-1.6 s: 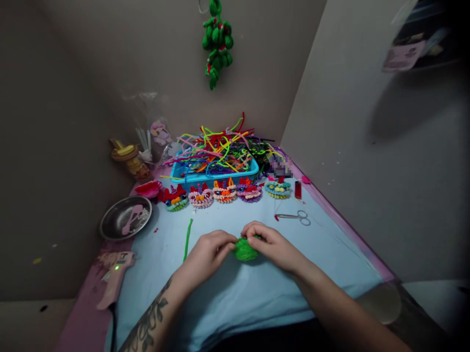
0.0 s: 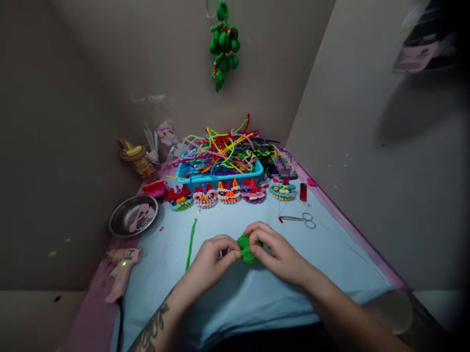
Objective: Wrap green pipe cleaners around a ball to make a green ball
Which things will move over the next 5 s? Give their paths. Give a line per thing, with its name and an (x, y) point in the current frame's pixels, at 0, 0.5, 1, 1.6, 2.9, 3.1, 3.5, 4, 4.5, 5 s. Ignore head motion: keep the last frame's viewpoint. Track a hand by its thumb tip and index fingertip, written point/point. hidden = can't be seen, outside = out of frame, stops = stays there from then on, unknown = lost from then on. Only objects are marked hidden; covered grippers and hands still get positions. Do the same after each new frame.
green pipe-cleaner ball: (247, 248) (244, 254) (242, 251) (243, 249) (248, 256) (250, 260) (252, 257) (256, 261) (249, 250) (246, 248)
left hand: (240, 253)/(240, 258) (241, 264)/(238, 266) (228, 260)/(234, 264) (236, 255)/(237, 258) (239, 247)/(238, 256) (244, 254)/(240, 260) (240, 253)/(246, 254) (249, 251)/(247, 259) (240, 243)/(239, 235) (240, 242)/(240, 238)
right hand: (252, 248)/(254, 253) (254, 258)/(253, 262) (253, 258)/(255, 263) (252, 256)/(252, 261) (250, 244)/(253, 249) (249, 247)/(254, 251) (253, 244)/(258, 248) (255, 245)/(259, 250) (255, 237)/(250, 234) (251, 234)/(249, 236)

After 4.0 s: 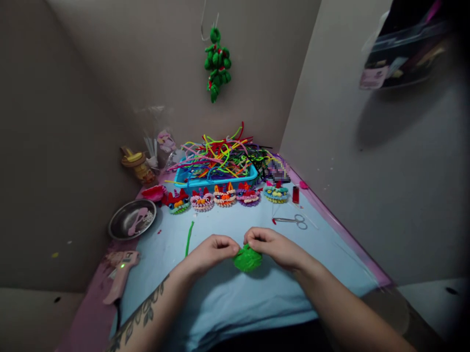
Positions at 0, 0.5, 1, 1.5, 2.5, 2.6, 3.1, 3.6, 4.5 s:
green pipe-cleaner ball: (248, 258) (241, 248) (239, 247) (241, 238) (242, 242) (242, 243) (238, 243) (233, 233) (238, 245)
left hand: (241, 248)/(240, 257) (233, 241)/(233, 234) (233, 240)/(233, 238) (230, 230)/(233, 232) (235, 234)/(235, 242) (236, 236)/(235, 243) (232, 236)/(231, 242) (220, 225)/(222, 233) (237, 240)/(235, 237)
right hand: (246, 243)/(251, 248) (247, 236)/(243, 233) (243, 233)/(242, 235) (243, 235)/(246, 229) (246, 237)/(237, 229) (247, 239)/(239, 231) (242, 242)/(235, 234) (248, 227)/(240, 219) (239, 236)/(243, 231)

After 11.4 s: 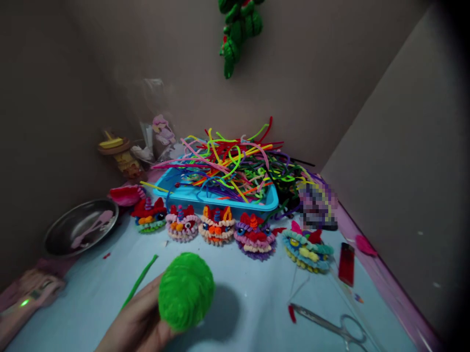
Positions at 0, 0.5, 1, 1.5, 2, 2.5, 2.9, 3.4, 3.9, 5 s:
green pipe-cleaner ball: (187, 290) (160, 317) outside outside outside outside outside outside outside outside
left hand: (177, 278)/(187, 266) (125, 322)/(141, 315) outside outside outside outside outside outside outside outside

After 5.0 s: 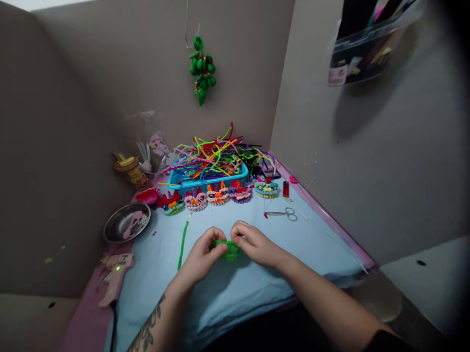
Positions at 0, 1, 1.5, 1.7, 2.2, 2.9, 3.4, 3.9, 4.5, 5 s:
green pipe-cleaner ball: (229, 250) (232, 248) (228, 249) (230, 249) (226, 246) (226, 251) (229, 249) (227, 250) (228, 250) (226, 239)
left hand: (228, 245)/(225, 243) (225, 240)/(220, 240) (227, 242)/(226, 247) (228, 244)/(227, 249) (219, 239)/(216, 242) (223, 247)/(219, 250) (224, 246)/(223, 251) (218, 243)/(217, 247) (222, 245)/(220, 250) (211, 241)/(215, 240)
right hand: (235, 240)/(236, 246) (236, 234)/(235, 239) (227, 239)/(234, 243) (227, 243)/(236, 246) (230, 238)/(225, 233) (226, 246)/(232, 246) (227, 245)/(232, 244) (228, 242)/(229, 240) (231, 244)/(228, 236) (237, 252)/(232, 225)

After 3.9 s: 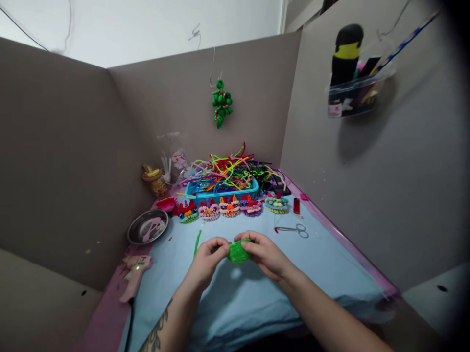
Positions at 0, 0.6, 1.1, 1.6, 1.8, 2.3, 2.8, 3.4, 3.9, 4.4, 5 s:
green pipe-cleaner ball: (239, 252) (240, 253) (238, 243) (240, 245) (238, 245) (237, 245) (235, 247) (230, 250) (236, 250) (241, 250) (239, 253)
left hand: (232, 245)/(230, 250) (235, 247)/(233, 253) (225, 243)/(229, 243) (229, 247)/(232, 248) (229, 244)/(231, 250) (227, 247)/(231, 248) (227, 246)/(231, 252) (221, 248)/(225, 255) (226, 249)/(229, 255) stops
right hand: (241, 244)/(241, 244) (243, 247)/(240, 241) (248, 253)/(244, 230) (250, 246)/(244, 233) (247, 244)/(242, 234) (247, 242)/(241, 233) (244, 244)/(239, 236) (240, 246)/(235, 238) (246, 245)/(240, 237) (253, 251)/(246, 233) (246, 260)/(242, 236)

